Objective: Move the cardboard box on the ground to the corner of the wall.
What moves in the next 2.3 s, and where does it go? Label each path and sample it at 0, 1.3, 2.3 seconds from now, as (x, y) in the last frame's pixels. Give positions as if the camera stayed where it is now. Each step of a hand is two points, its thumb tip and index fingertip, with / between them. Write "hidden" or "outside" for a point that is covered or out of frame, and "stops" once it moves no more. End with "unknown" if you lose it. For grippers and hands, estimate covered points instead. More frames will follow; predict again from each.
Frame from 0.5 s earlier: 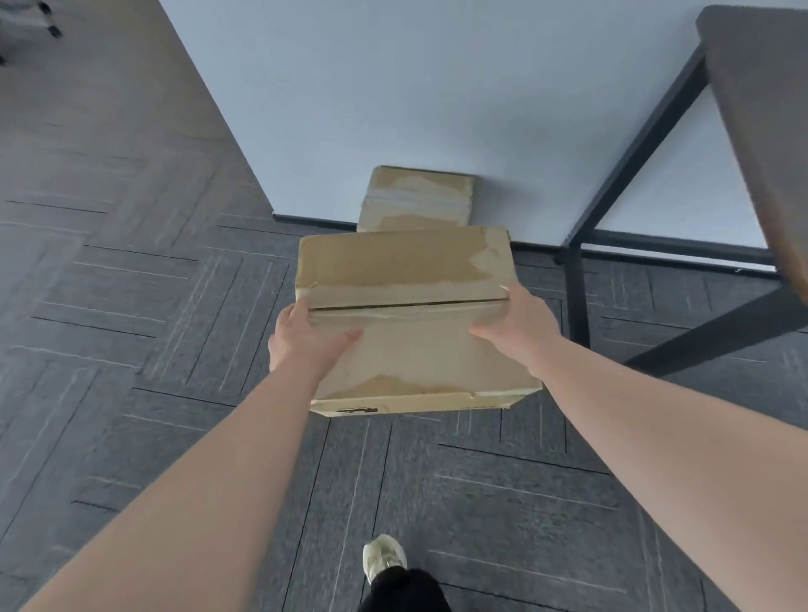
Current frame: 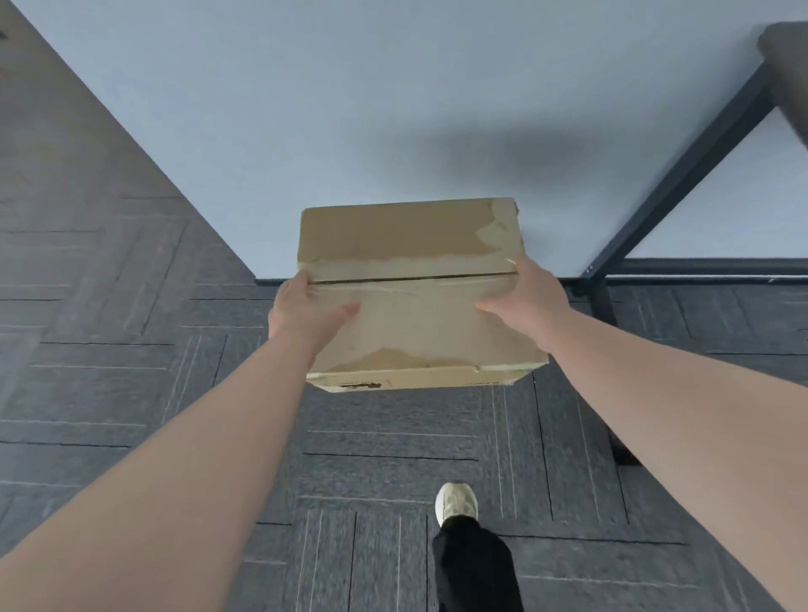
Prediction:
taped brown cardboard box: (415, 290) (417, 226) (411, 224)
left hand: (356, 295)/(309, 267) (377, 226)/(351, 211) (371, 227)/(342, 210)
right hand: (482, 297)/(506, 251) (457, 233)/(479, 215) (454, 228)/(483, 207)

